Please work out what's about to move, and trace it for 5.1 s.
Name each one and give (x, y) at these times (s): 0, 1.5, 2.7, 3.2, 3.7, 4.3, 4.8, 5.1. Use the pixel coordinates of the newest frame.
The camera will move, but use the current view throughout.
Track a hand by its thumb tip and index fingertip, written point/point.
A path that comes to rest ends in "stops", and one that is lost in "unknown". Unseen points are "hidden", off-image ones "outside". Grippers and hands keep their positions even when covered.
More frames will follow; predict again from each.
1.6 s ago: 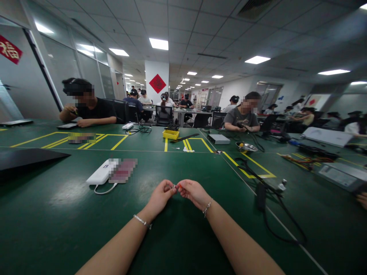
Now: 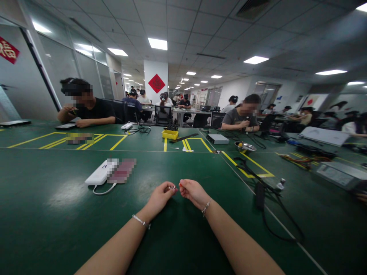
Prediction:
right hand: (181, 181)/(181, 187) (182, 180)/(180, 187) (181, 183)/(178, 187) (180, 189)/(179, 185) (181, 184)/(179, 185) stops

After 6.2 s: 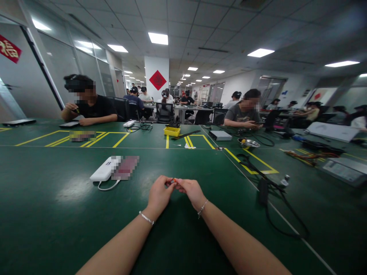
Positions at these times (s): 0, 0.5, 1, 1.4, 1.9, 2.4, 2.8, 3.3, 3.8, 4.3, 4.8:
small orange-red plastic cap: hidden hidden hidden hidden (234, 179) (234, 179) (234, 179) (234, 179) (234, 179) (221, 180) (204, 182)
left hand: (174, 183)/(173, 183) (177, 185)/(176, 186) (178, 195)/(178, 187) (175, 193)/(179, 186) (175, 193)/(178, 186) (172, 193)/(179, 187) (172, 193)/(179, 187) (182, 196)/(180, 183) (179, 186)/(178, 187) stops
right hand: (179, 180)/(174, 183) (176, 182)/(179, 183) (231, 175)/(229, 176) (226, 172)/(228, 168) (189, 191)/(186, 180) (231, 178)/(231, 177) (234, 179)/(232, 179) (194, 177)/(193, 177) (203, 175)/(203, 174) (231, 180)/(228, 180) (185, 180)/(184, 179)

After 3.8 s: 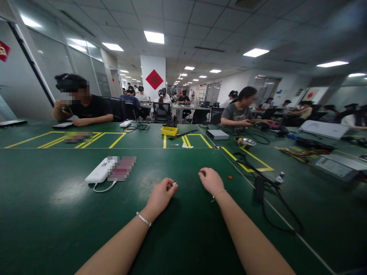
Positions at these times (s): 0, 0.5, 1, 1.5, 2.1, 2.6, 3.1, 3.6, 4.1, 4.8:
small orange-red plastic cap: (230, 177) (217, 179) (201, 181) (179, 183) hidden hidden hidden hidden hidden (178, 185)
right hand: (200, 174)/(200, 173) (228, 178)/(225, 178) (182, 180)/(181, 178) (181, 181)/(180, 181) (182, 181)/(180, 180) (182, 180)/(181, 181) (181, 180)/(180, 181) (181, 180)/(179, 184) (179, 185)/(178, 184) (180, 180)/(178, 187)

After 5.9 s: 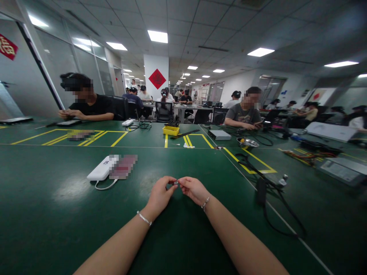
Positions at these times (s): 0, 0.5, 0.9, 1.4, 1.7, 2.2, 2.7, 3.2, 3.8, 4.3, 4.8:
small orange-red plastic cap: (179, 183) (178, 183) (179, 184) (178, 182) (177, 181) (200, 180) (219, 179) (236, 179) hidden hidden hidden
left hand: (176, 186)/(176, 183) (176, 186)/(177, 184) (176, 187)/(177, 185) (176, 187)/(176, 186) (175, 187)/(175, 184) (171, 186)/(170, 178) (172, 192)/(173, 185) (175, 192)/(173, 179) (175, 193)/(176, 184) unknown
right hand: (180, 180)/(180, 183) (180, 179)/(178, 183) (179, 184)/(177, 180) (179, 184)/(176, 180) (179, 181)/(173, 177) (209, 169)/(208, 168) (234, 178)/(234, 176) (189, 179)/(189, 170) (215, 170)/(220, 167) (234, 179)/(234, 176) (238, 177)/(236, 173)

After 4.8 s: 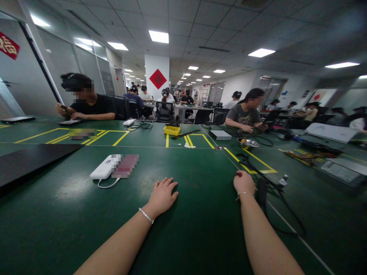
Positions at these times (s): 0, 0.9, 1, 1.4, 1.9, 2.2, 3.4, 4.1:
left hand: (177, 193)/(178, 184) (172, 179)/(175, 177) (172, 179)/(175, 177) (176, 184)/(176, 178) (177, 184)/(176, 180) (175, 179)/(177, 185) (175, 184)/(174, 181) (175, 182)/(174, 182)
right hand: (238, 176)/(237, 173) (216, 171)/(218, 162) (230, 175)/(235, 170) (214, 175)/(211, 173) (184, 178)/(181, 177) (186, 174)/(183, 179) (180, 177)/(179, 179) (181, 174)/(176, 178)

